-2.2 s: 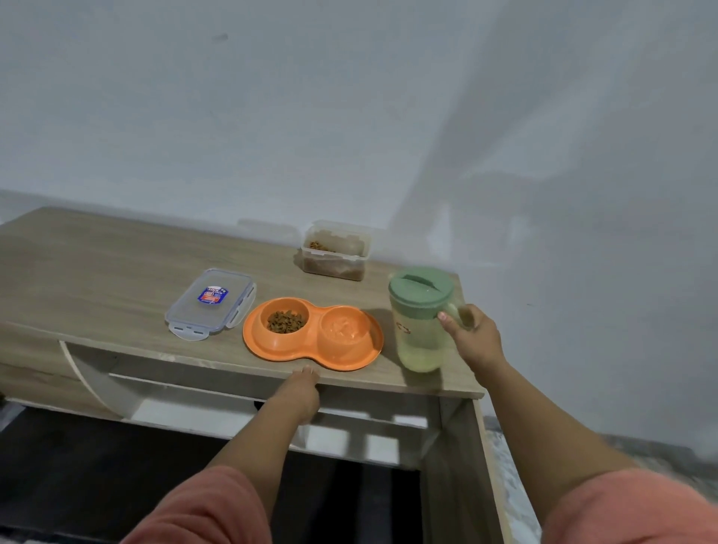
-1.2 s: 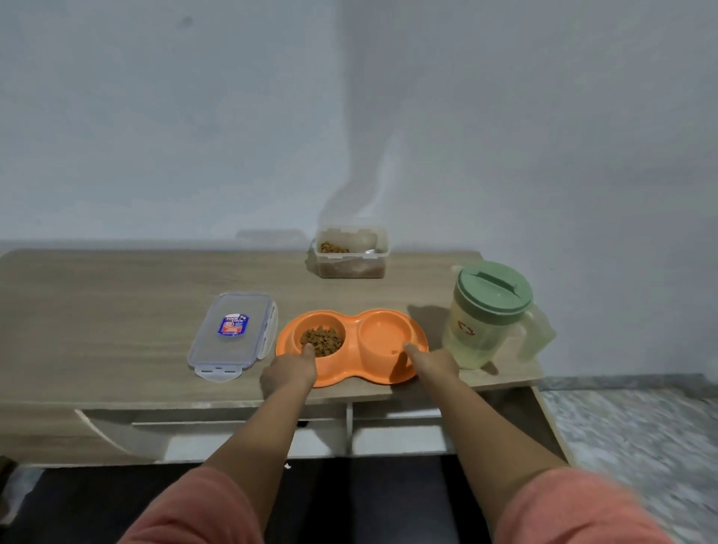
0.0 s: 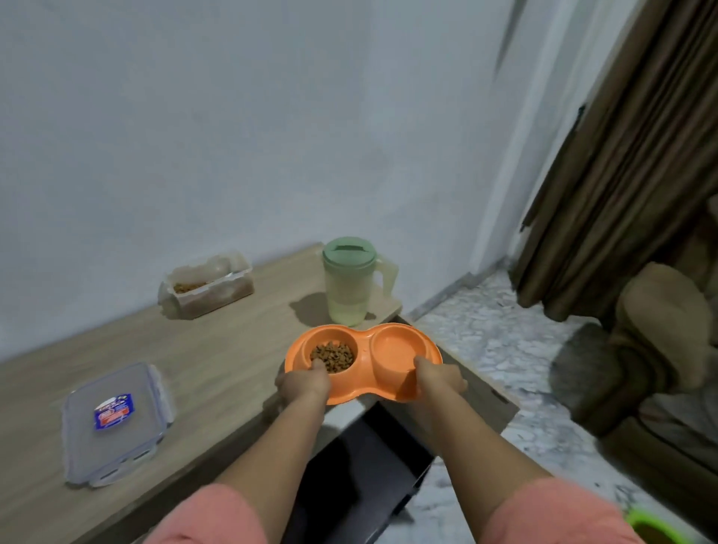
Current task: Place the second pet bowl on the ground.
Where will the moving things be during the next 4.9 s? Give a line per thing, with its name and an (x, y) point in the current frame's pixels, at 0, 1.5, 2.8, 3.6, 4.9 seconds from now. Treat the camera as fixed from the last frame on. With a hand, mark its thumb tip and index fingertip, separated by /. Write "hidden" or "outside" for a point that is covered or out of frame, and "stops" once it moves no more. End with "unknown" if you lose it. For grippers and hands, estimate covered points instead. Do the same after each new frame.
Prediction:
orange double pet bowl: (363, 361) (550, 292) (478, 240) (449, 266) (403, 344)
left hand: (317, 362)/(289, 382) (518, 283)/(490, 296) (464, 242)/(451, 258) (442, 270)/(435, 284) (397, 352)/(393, 359)
right hand: (416, 357)/(442, 371) (602, 293)/(618, 312) (502, 232)/(507, 240) (467, 255)/(470, 259) (419, 334)/(423, 335)

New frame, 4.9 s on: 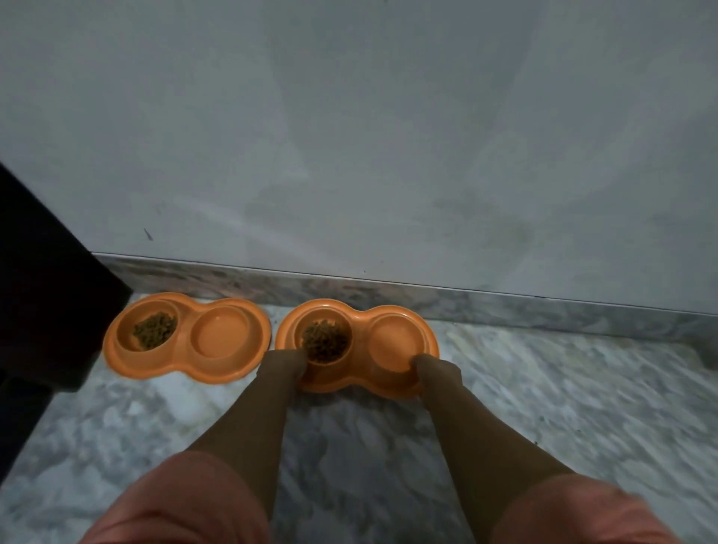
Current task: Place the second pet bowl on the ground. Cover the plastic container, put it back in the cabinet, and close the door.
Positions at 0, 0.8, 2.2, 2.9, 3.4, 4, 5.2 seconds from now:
right hand: (409, 361)/(426, 371) (397, 363)/(404, 374) unknown

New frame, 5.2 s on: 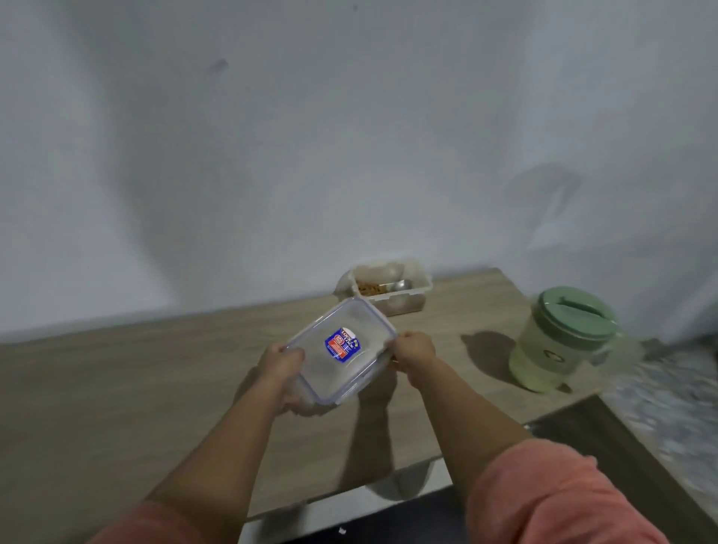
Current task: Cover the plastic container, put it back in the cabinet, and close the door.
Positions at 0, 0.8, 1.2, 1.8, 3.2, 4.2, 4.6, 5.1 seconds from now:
clear plastic lid with blue label: (341, 350) (397, 273) (391, 274) (391, 278) (393, 292) (406, 316) (444, 339) (528, 408)
clear plastic cat food container: (389, 288) (389, 288) (389, 288) (391, 296) (393, 310) (405, 334) (440, 357) (519, 428)
left hand: (309, 353)/(301, 345) (361, 279)/(345, 277) (357, 276)/(344, 277) (358, 273)/(349, 279) (375, 277)/(366, 276) (378, 319)/(364, 320) (405, 342)/(396, 329) (474, 414)/(451, 384)
right hand: (387, 349)/(388, 349) (423, 281)/(433, 286) (421, 281)/(433, 279) (424, 274)/(429, 272) (406, 317)/(407, 272) (434, 322)/(436, 319) (482, 350)/(480, 342) (587, 432)/(571, 410)

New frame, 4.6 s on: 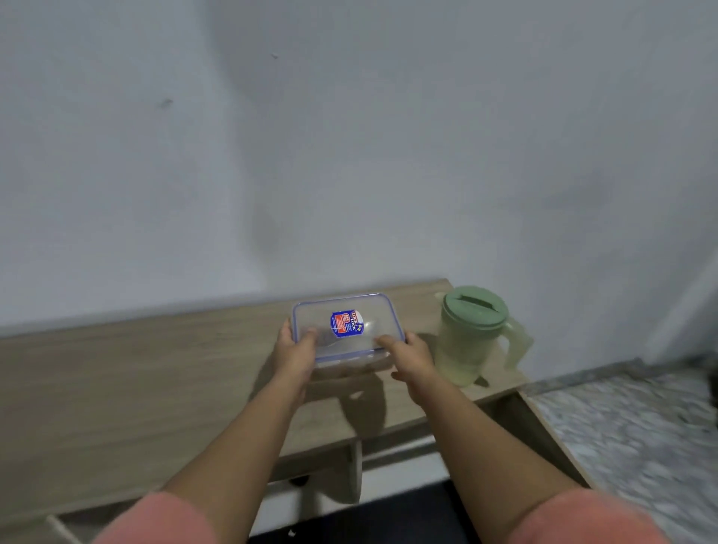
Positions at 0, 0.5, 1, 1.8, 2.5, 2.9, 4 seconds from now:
clear plastic lid with blue label: (347, 328) (386, 377) (501, 489) (457, 492) (425, 441) (422, 430) (416, 415)
clear plastic cat food container: (348, 345) (387, 402) (507, 519) (459, 512) (427, 459) (425, 446) (418, 432)
left hand: (313, 330)/(310, 320) (339, 380)/(331, 358) (444, 496)/(430, 465) (418, 490)/(408, 470) (412, 448)/(379, 429) (424, 462)/(382, 424) (409, 459)/(367, 428)
right hand: (377, 337)/(383, 332) (427, 394)/(430, 381) (551, 509)/(538, 488) (491, 513)/(485, 500) (446, 455)/(450, 440) (438, 457)/(455, 413) (441, 448)/(462, 406)

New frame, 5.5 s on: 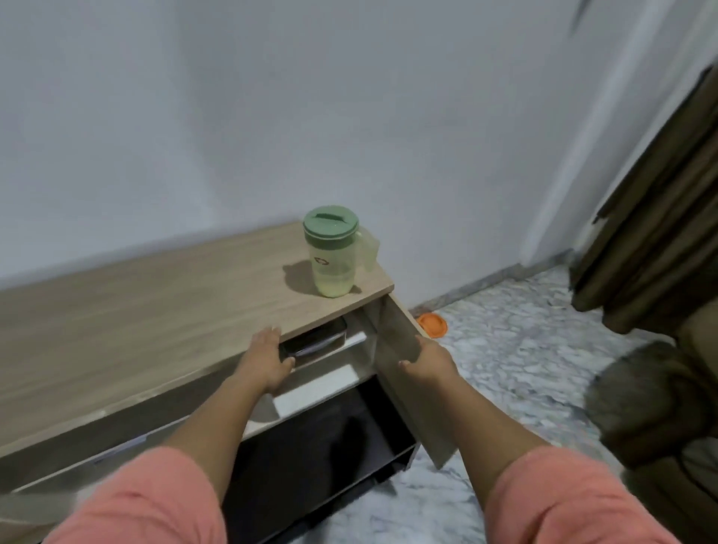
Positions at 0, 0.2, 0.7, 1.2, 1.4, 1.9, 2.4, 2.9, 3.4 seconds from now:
wooden cabinet door: (413, 381) (414, 376) (409, 373) (366, 382) (335, 375) (312, 356) (302, 347) stops
left hand: (293, 355)/(275, 323) (292, 355)/(276, 321) (287, 346)/(280, 315) (242, 349)/(263, 318) stops
right hand: (400, 364)/(407, 341) (409, 362)/(419, 344) (412, 359)/(425, 351) (369, 381)/(373, 381) (318, 371)/(324, 383) (278, 353)/(280, 365) (282, 338)/(265, 340) (287, 338)/(264, 335) (297, 317)/(286, 331)

